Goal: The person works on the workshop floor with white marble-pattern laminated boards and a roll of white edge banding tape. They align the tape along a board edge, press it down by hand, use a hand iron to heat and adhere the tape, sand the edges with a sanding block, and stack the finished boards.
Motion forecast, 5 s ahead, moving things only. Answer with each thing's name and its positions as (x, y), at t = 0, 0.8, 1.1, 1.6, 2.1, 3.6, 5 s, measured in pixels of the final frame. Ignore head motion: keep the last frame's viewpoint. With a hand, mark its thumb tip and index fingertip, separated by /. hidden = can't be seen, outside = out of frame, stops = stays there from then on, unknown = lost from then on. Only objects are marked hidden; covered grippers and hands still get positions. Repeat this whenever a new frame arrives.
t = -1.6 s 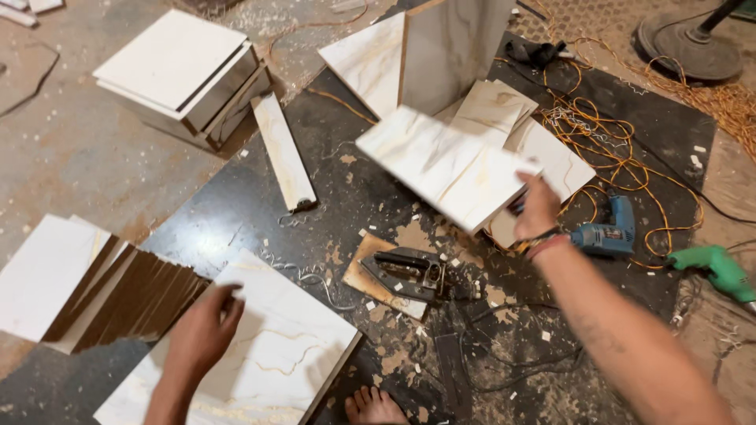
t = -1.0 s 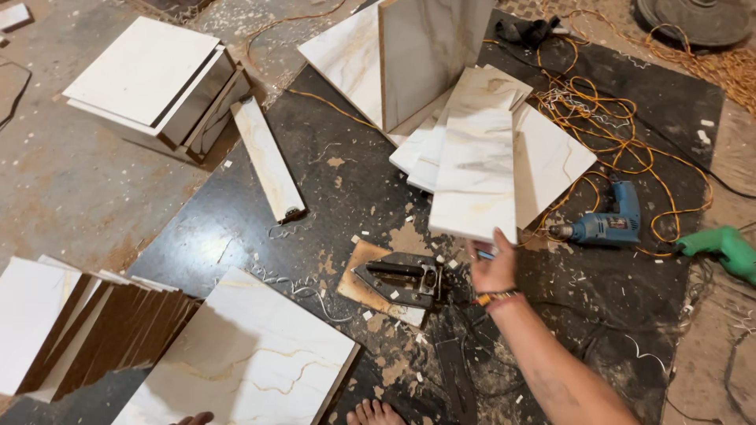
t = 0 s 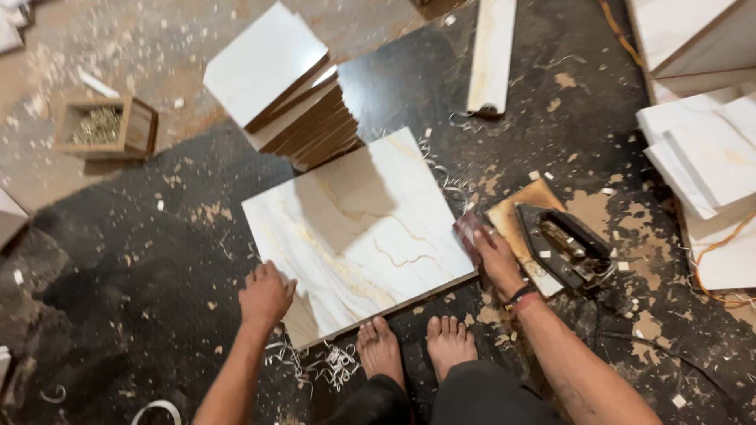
maroon sanding block: (471, 234) (481, 218) (483, 271) hidden hidden hidden (477, 134)
left hand: (296, 282)/(271, 268) (342, 244)/(340, 215) (414, 198)/(392, 145) (418, 199)/(388, 144) (444, 215)/(415, 160) (442, 212)/(422, 159) (272, 204)/(267, 209)
right hand: (476, 232)/(472, 227) (484, 219)/(485, 207) (483, 287)/(480, 257) (403, 168)/(415, 127) (444, 223)/(455, 181) (433, 180)/(449, 137) (482, 121)/(473, 108)

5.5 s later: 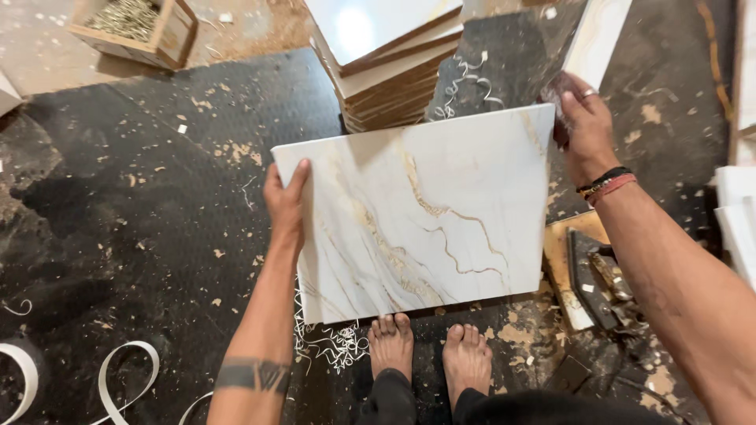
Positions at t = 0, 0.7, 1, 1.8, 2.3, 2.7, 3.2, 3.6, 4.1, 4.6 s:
maroon sanding block: (560, 100) (553, 123) (375, 150) (494, 130) (281, 168) (485, 124) (513, 123) (290, 172) (544, 113) (588, 128)
large marble-pattern board: (416, 217) (424, 232) (424, 231) (434, 230) (441, 227) (438, 228) (432, 227) (435, 225) (427, 223) (391, 176)
left hand: (306, 162)/(299, 159) (340, 170)/(326, 167) (335, 177)/(316, 174) (342, 182)/(319, 174) (329, 187)/(317, 169) (349, 189)/(325, 180) (340, 190)/(317, 179) (313, 189)/(297, 170) (343, 247)/(332, 242) (265, 212)/(243, 227)
right hand: (568, 92)/(561, 72) (518, 141)/(532, 103) (365, 194)/(359, 156) (474, 169)/(476, 169) (298, 203)/(272, 171) (463, 177)/(455, 154) (497, 175)/(501, 167) (308, 210)/(286, 180) (535, 129)/(528, 100) (591, 139)/(580, 116)

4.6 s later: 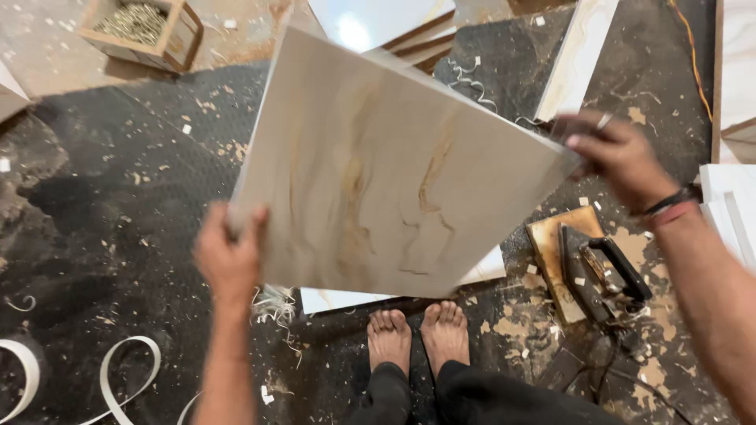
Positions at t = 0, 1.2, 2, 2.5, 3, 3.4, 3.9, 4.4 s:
maroon sanding block: (571, 132) (518, 92) (520, 98) (420, 101) (326, 124) (307, 122) (473, 75) (478, 71)
large marble-pattern board: (384, 177) (393, 209) (402, 213) (403, 211) (407, 211) (402, 213) stops
left hand: (264, 211)/(242, 226) (297, 162)/(290, 147) (325, 162)/(312, 144) (317, 168)/(304, 151) (308, 167)/(294, 147) (314, 172)/(297, 150) (319, 176)/(301, 156) (314, 180)/(299, 160)
right hand: (574, 143)/(563, 121) (508, 116)/(499, 76) (484, 129)/(476, 78) (420, 151)/(385, 110) (333, 162)/(276, 137) (315, 175)/(281, 125) (453, 123)/(412, 88) (451, 120)/(427, 71)

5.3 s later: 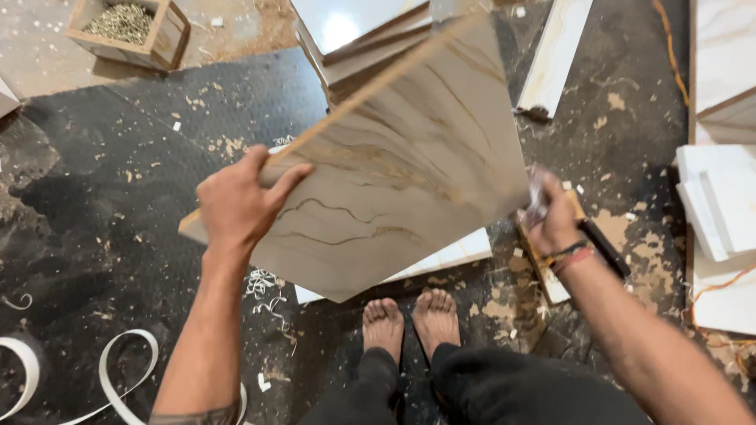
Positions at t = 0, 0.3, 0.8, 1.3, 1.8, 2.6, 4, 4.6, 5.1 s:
maroon sanding block: (535, 197) (541, 228) (486, 125) (328, 152) (509, 112) (548, 106) (519, 203) (535, 211) (462, 132)
large marble-pattern board: (378, 171) (400, 221) (403, 226) (414, 222) (404, 222) (402, 222) (415, 241) (409, 223) (408, 223)
left hand: (309, 173)/(269, 170) (374, 190)/(340, 177) (300, 192)/(287, 182) (311, 209)/(303, 194) (313, 200)/(306, 189) (290, 198)/(298, 192) (317, 235)/(297, 231) (300, 221)/(293, 210) (307, 198)/(302, 188)
right hand: (547, 171)/(531, 164) (549, 220)/(550, 204) (480, 136)/(459, 104) (309, 220)/(298, 144) (470, 149)/(480, 86) (554, 105)/(546, 89) (514, 212)/(509, 194) (516, 219)/(520, 184) (434, 176)/(429, 119)

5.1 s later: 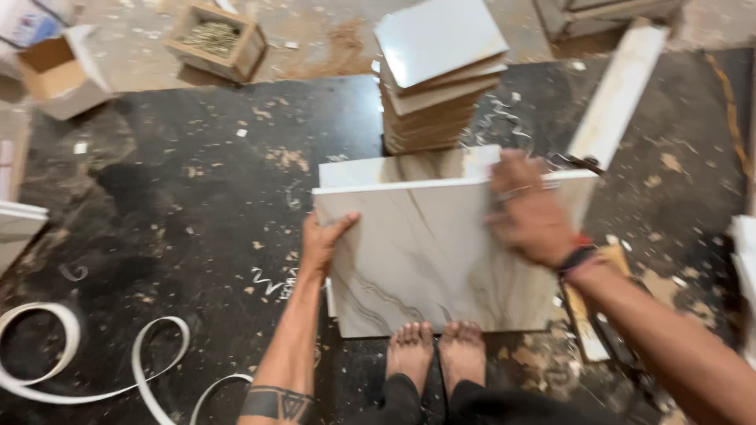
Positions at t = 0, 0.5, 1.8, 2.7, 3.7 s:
maroon sanding block: (517, 175) (509, 172) (507, 154) (522, 172) (547, 245)
large marble-pattern board: (446, 255) (448, 253) (428, 244) stops
left hand: (353, 216)/(348, 206) (359, 219)/(352, 207) (341, 225)/(331, 215) (414, 211)/(380, 187) (409, 216)/(369, 195)
right hand: (482, 213)/(486, 158) (482, 216)/(481, 161) (479, 191)/(469, 183) (487, 207)/(491, 152) (528, 246)/(567, 221)

